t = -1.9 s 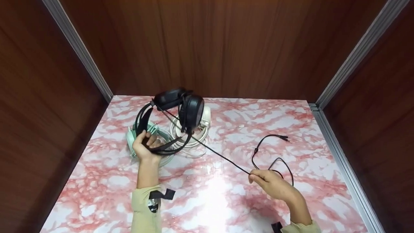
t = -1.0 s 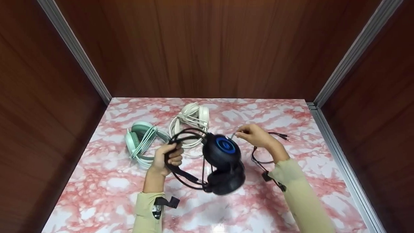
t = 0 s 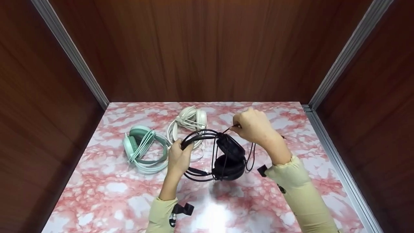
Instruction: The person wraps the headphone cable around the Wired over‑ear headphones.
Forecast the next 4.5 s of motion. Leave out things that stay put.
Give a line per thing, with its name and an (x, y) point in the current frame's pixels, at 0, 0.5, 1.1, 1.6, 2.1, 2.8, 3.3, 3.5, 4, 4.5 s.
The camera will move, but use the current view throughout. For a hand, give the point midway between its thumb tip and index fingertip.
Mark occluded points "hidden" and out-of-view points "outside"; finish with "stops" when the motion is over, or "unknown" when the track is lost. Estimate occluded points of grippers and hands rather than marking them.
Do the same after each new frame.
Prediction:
black wired over-ear headphones: (216, 155) (208, 141) (192, 127) (181, 124) (178, 127) (204, 163) (205, 155) (204, 148) (193, 135) (186, 137)
left hand: (194, 144) (187, 133) (165, 127) (151, 129) (149, 128) (174, 141) (183, 141) (181, 137) (169, 132) (158, 141)
right hand: (236, 127) (231, 143) (234, 174) (244, 181) (240, 176) (236, 126) (231, 117) (230, 118) (222, 144) (225, 166)

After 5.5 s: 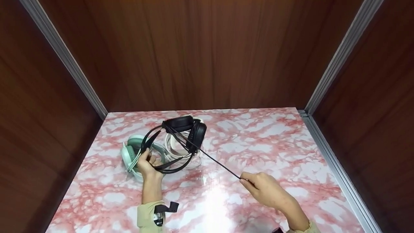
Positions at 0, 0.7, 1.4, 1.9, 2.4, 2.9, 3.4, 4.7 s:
black wired over-ear headphones: (176, 141) (174, 137) (198, 169) (212, 173) (210, 168) (209, 161) (208, 158) (224, 165)
left hand: (152, 149) (150, 144) (168, 153) (189, 157) (192, 156) (191, 153) (184, 154) (197, 161)
right hand: (245, 183) (253, 182) (255, 144) (240, 125) (231, 129) (232, 158) (228, 177) (246, 170)

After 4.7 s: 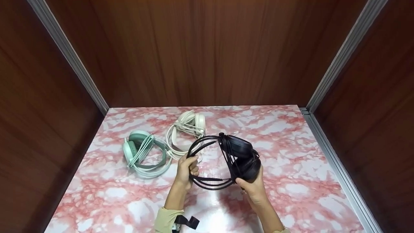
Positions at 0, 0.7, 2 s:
black wired over-ear headphones: (226, 161) (233, 157) (256, 130)
left hand: (199, 157) (209, 150) (206, 166)
right hand: (247, 167) (254, 162) (272, 132)

